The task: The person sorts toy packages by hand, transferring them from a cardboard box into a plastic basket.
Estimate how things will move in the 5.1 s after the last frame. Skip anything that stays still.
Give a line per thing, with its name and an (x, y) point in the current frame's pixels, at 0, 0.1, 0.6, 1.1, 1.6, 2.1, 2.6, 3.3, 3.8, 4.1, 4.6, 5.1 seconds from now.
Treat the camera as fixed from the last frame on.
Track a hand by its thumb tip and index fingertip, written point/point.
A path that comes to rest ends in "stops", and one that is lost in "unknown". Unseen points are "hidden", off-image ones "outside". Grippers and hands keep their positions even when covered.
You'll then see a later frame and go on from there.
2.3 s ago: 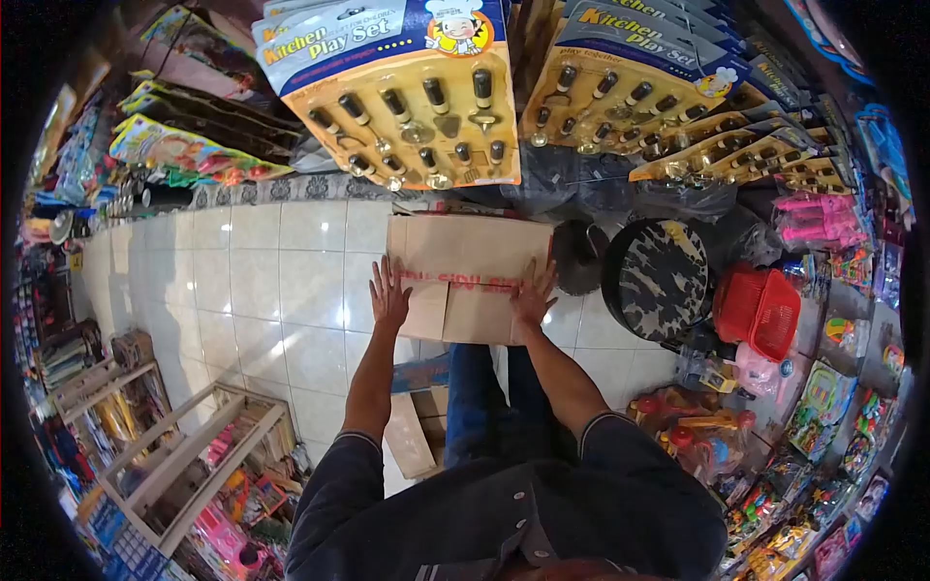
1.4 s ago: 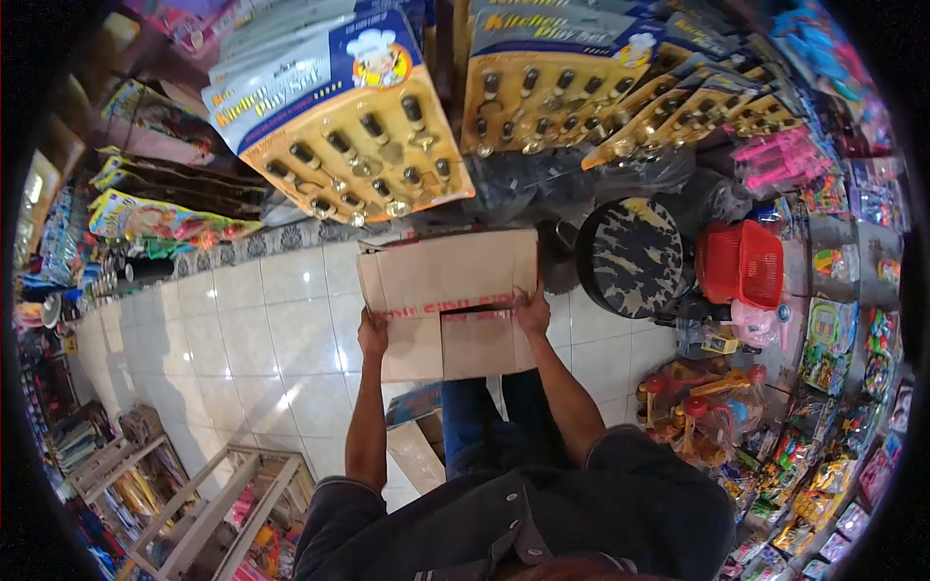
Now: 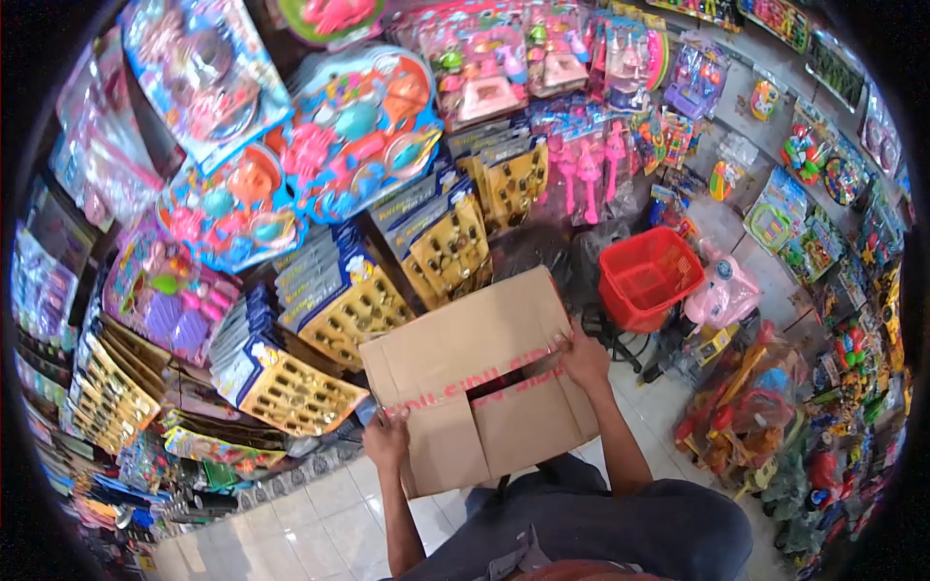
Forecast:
brown cardboard box: (477, 383) (494, 368) (517, 331) (524, 332) (516, 322) (513, 325) (505, 321) (463, 377) (475, 365) (488, 346) (506, 331) (542, 344)
left hand: (407, 409)/(386, 413) (426, 397)/(404, 404) (454, 356)/(429, 365) (455, 371)/(429, 366) (440, 325)/(416, 309) (469, 354)/(439, 341) (507, 379)/(481, 351) (421, 470)/(396, 442) (470, 439)/(451, 410) (499, 397)/(478, 371) (521, 360)/(508, 352) (570, 393)/(559, 386)
right hand: (559, 338)/(574, 315) (573, 321)/(585, 301) (578, 283)/(587, 267) (582, 269)/(577, 258) (546, 263)/(539, 241) (526, 308)/(521, 292) (489, 361)/(482, 327) (402, 467)/(391, 435) (464, 434)/(460, 404) (508, 388)/(502, 362) (540, 347)/(531, 331) (589, 346)/(588, 341)

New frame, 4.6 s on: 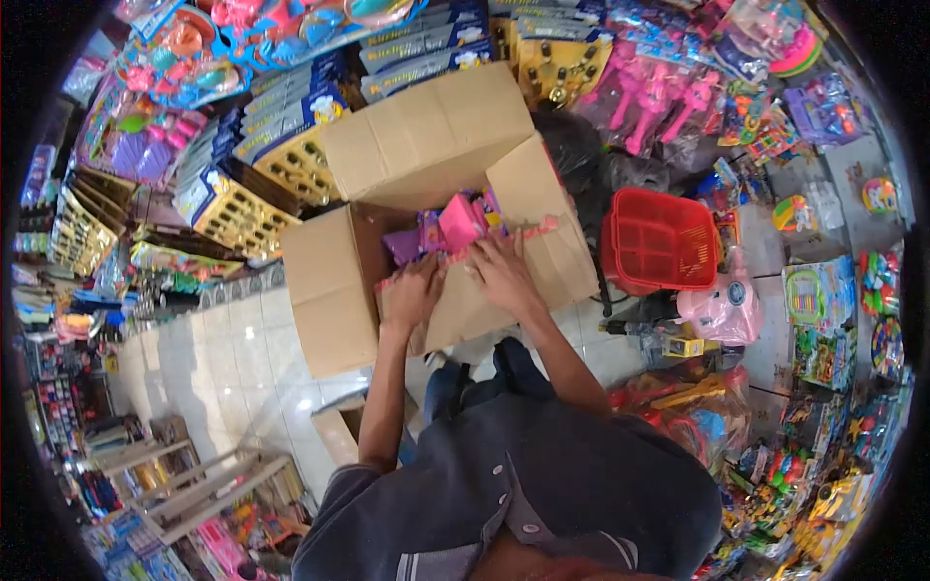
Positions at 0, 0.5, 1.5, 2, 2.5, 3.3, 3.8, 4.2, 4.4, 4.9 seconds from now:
brown cardboard box: (443, 232) (432, 307) (439, 300) (450, 253) (454, 232) (487, 230) (503, 227) (493, 224) (486, 220) (458, 231)
left hand: (443, 273)/(437, 256) (445, 355)/(438, 340) (475, 364)/(472, 337) (511, 276)/(507, 248) (519, 257)/(503, 232) (559, 231)/(542, 183) (588, 276)/(600, 242) (588, 276)/(596, 241) (578, 284)/(576, 246) (467, 337)/(456, 315)
right hand: (472, 268)/(474, 244) (491, 319)/(494, 311) (522, 363)/(517, 338) (537, 290)/(543, 262) (544, 269)/(553, 231) (588, 268)/(606, 236) (615, 255)/(632, 234) (608, 258)/(608, 243) (607, 254)/(609, 243) (568, 241)/(579, 202)

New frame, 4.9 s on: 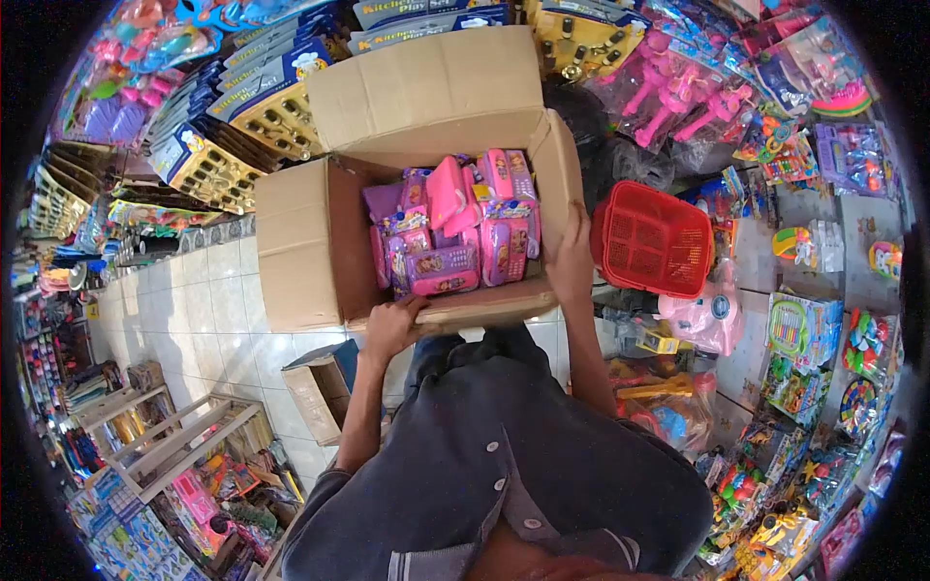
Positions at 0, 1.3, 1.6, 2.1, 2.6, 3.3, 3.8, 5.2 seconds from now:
brown cardboard box: (436, 221) (447, 204) stops
purple toy package: (442, 269) (439, 269) (436, 263) (467, 199) (454, 233) (450, 249) (485, 322) (663, 389)
pink toy package: (408, 247) (408, 247) (408, 247) (408, 253) (415, 256) (400, 260) (442, 310) (637, 375)
left hand: (436, 326)/(427, 301) (420, 271)/(418, 249) (422, 270)/(426, 246) (401, 239)/(385, 217) (420, 248)/(415, 232) (371, 223)/(413, 214) (440, 271)/(446, 261) (642, 366)/(637, 354)
right hand: (555, 241)/(574, 203) (458, 284)/(457, 250) (453, 276)/(447, 243) (473, 215)/(493, 199) (456, 248)/(471, 214) (459, 247)/(468, 214) (498, 332)/(502, 305) (681, 402)/(679, 387)

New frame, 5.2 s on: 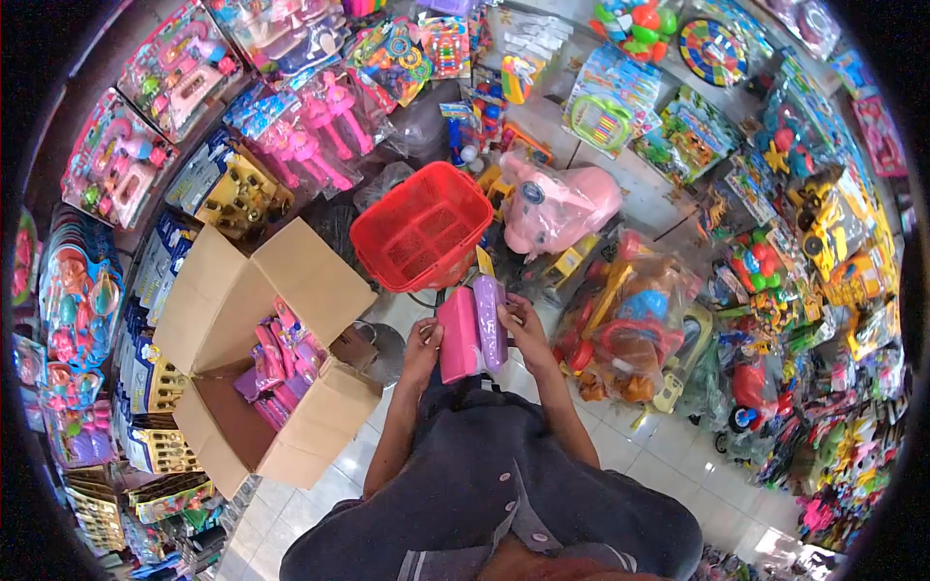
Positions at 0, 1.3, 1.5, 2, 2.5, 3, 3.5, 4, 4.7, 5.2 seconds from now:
purple toy package: (490, 317) (432, 229) (432, 232) (430, 240) stops
pink toy package: (458, 333) (397, 243) (404, 261) stops
left hand: (440, 325)/(436, 320) (388, 239)/(384, 240) (403, 256)/(397, 257) (409, 256)/(411, 260) (417, 265)/(413, 272) (426, 231)/(426, 228) (477, 291)/(479, 294) (485, 344)/(483, 346) (437, 424)/(432, 422) (429, 428)/(429, 430)
right hand: (501, 309)/(505, 297) (428, 234)/(446, 208) (432, 235)/(444, 213) (435, 236)/(432, 218) (442, 232)/(444, 229) (444, 221)/(444, 221) (507, 327)/(513, 326) (530, 416)/(533, 415) (479, 439)/(484, 441) (465, 462)/(472, 459)

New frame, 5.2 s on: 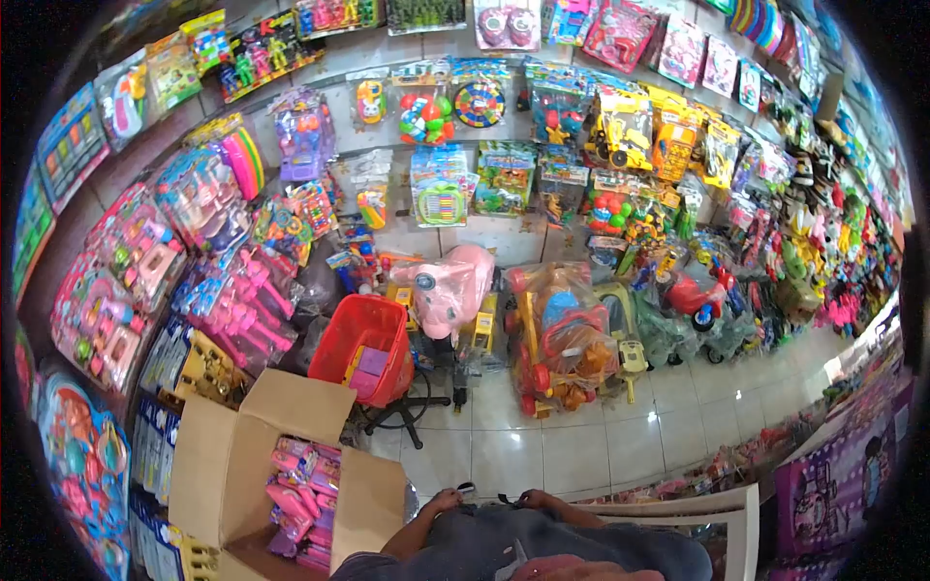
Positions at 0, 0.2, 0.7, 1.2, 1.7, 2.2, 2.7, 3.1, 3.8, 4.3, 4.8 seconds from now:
pink toy package: hidden hidden hidden (319, 486) (319, 486) (319, 486) (333, 482) (329, 484) (300, 468) (303, 484) (299, 481)
left hand: (462, 493)/(464, 497) (464, 488)/(468, 488) (426, 486)/(433, 478) (301, 514)/(305, 505) (297, 524)/(305, 519) (290, 505)/(289, 501) (314, 505)/(283, 502) (304, 504)/(277, 502) (317, 516)/(291, 509) (314, 505)/(303, 511) (307, 507)/(287, 506)
right hand: (514, 504)/(518, 501) (513, 511)/(515, 508) (446, 448)/(444, 450) (325, 470)/(326, 470) (304, 485)/(310, 479) (303, 480)/(305, 464) (327, 484)/(322, 464) (324, 484)/(325, 470) (289, 462)/(296, 446) (297, 489)/(290, 459) (295, 483)/(300, 464)

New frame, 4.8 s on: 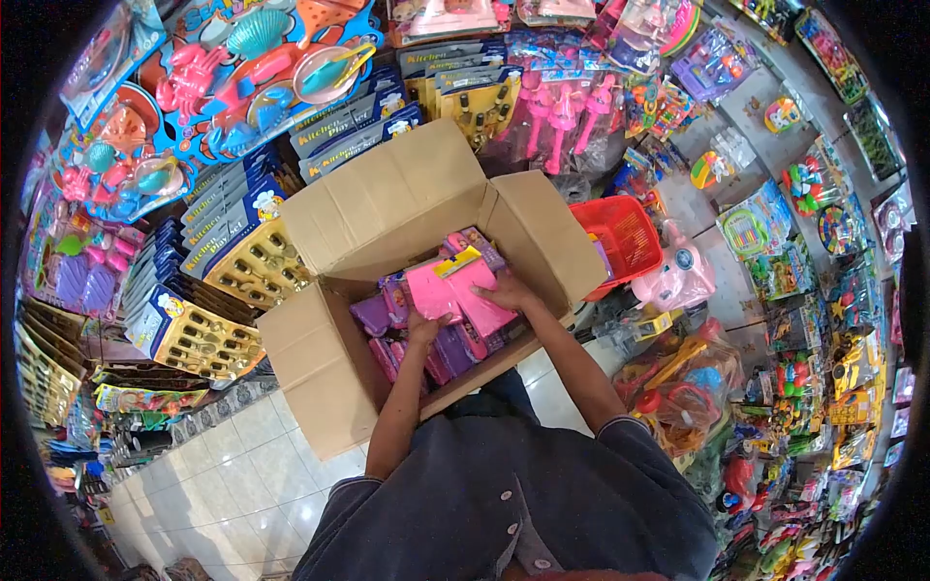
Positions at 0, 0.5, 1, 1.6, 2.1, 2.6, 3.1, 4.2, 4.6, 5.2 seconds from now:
pink toy package: (432, 290) (433, 280) (487, 299) (616, 339) (644, 336) (635, 266) (582, 256) (575, 265) stops
pink toy package: (478, 290) (486, 274) (549, 310) (670, 372) (695, 357) (680, 266) (627, 244) (606, 253) (617, 239) (614, 247)
left hand: (453, 314)/(427, 291) (428, 302)/(408, 292) (476, 307)/(470, 298) (620, 350)/(614, 328) (652, 342)/(646, 323) (648, 259)/(633, 257) (599, 248)/(567, 251) (585, 269)/(562, 263) stops
right hand: (473, 289)/(486, 274) (488, 265)/(494, 259) (556, 309)/(565, 296) (674, 375)/(675, 364) (698, 359)/(695, 357) (685, 266)/(681, 271) (627, 239)/(625, 238) (601, 267)/(613, 252) (617, 256)/(629, 234) (617, 261)/(626, 243)

